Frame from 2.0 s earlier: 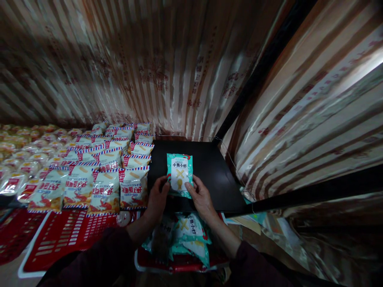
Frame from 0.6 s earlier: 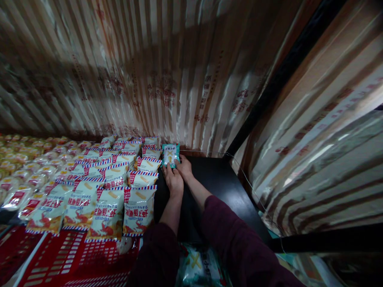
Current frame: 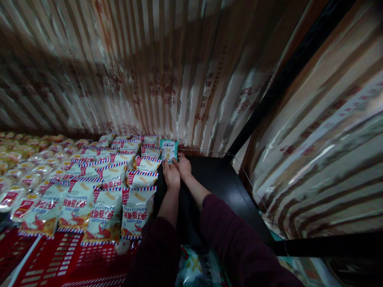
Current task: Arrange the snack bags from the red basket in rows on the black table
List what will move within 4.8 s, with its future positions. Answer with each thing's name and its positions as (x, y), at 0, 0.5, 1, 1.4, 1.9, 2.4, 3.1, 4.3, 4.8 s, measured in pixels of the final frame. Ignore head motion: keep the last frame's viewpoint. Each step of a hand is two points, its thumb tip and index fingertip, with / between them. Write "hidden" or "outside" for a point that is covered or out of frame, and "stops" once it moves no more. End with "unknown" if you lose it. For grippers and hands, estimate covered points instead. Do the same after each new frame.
teal and white snack bag: hidden hidden hidden (168, 271) (165, 278) outside outside outside outside
left hand: (170, 164)/(167, 159) (170, 166)/(168, 160) (185, 221)/(189, 209) outside/(166, 284) outside outside outside/(153, 263) outside (172, 280)/(173, 266)
right hand: (173, 160)/(176, 156) (177, 164)/(180, 156) (189, 215)/(181, 204) outside outside outside outside/(188, 269) outside/(192, 282) outside/(189, 275)

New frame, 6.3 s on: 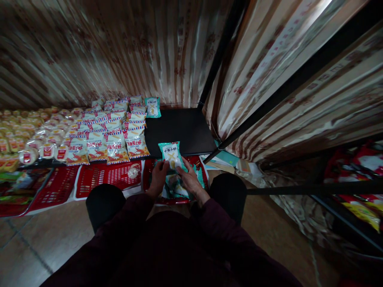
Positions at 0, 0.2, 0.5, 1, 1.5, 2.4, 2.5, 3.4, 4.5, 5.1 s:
teal and white snack bag: (172, 157) (175, 153) (177, 153) (170, 153) (171, 155) (173, 158) (172, 157) (178, 149) (168, 139) (164, 132)
left hand: (168, 162)/(169, 165) (169, 160)/(165, 157) (170, 156)/(172, 154) (170, 155)/(171, 158) unknown
right hand: (178, 167)/(179, 157) (179, 165)/(181, 155) (181, 166)/(182, 153) (176, 175)/(171, 161) (171, 178)/(169, 164) (170, 176)/(176, 158) (168, 180)/(176, 157) (182, 159)/(182, 151) (175, 147)/(174, 143) (168, 137)/(168, 135)

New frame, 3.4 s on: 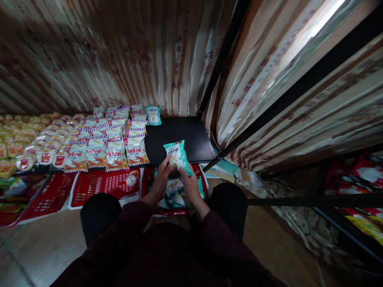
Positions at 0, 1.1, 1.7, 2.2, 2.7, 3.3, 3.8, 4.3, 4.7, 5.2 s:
teal and white snack bag: (177, 158) (167, 146) (163, 138) (161, 130) (160, 126) (157, 122) stops
left hand: (172, 165)/(171, 156) (164, 158)/(162, 148) (160, 149)/(156, 141) (160, 143)/(156, 135) (159, 138)/(155, 130) (157, 132)/(154, 127) stops
right hand: (181, 168)/(181, 160) (174, 155)/(173, 151) (168, 145)/(168, 143) (165, 138)/(165, 135) (163, 133)/(164, 130) (161, 128)/(161, 126) (160, 126)/(160, 125) (160, 127)/(162, 122) stops

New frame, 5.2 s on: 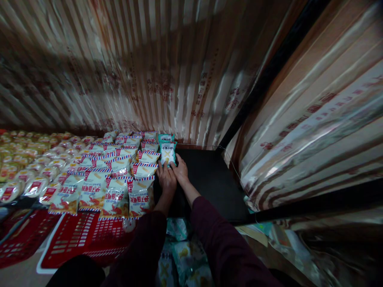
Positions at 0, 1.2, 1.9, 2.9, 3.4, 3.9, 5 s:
teal and white snack bag: (185, 255) (185, 255) (185, 248) (187, 247) (190, 245) (189, 243) (189, 231)
left hand: (168, 168)/(167, 162) (180, 235)/(185, 222) (184, 277)/(187, 251) (185, 280)/(182, 255) (192, 284)/(184, 255) (185, 259)/(182, 254) (177, 244)/(175, 231)
right hand: (172, 162)/(175, 154) (188, 224)/(178, 213) (197, 251)/(193, 238) (196, 247)/(202, 233) unknown

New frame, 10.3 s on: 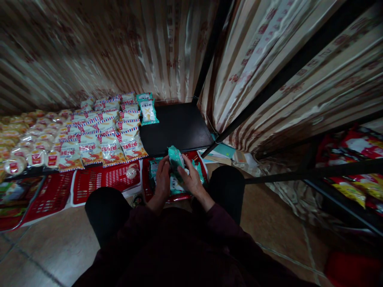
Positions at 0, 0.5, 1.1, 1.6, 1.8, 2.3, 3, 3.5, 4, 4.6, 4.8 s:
teal and white snack bag: (176, 161) (177, 160) (172, 150) (165, 138) (163, 134) (156, 126) (154, 120) (151, 118) stops
left hand: (169, 162)/(171, 158) (170, 162)/(172, 157) (170, 160)/(170, 151) (163, 147)/(164, 138) (162, 144)/(162, 134) (158, 136)/(155, 127) (155, 132)/(152, 124) stops
right hand: (179, 167)/(181, 155) (174, 170)/(179, 154) (178, 156)/(178, 148) (170, 142)/(169, 138) (168, 138)/(167, 134) (162, 130)/(161, 127) (159, 123)/(158, 121) (156, 122)/(157, 119) stops

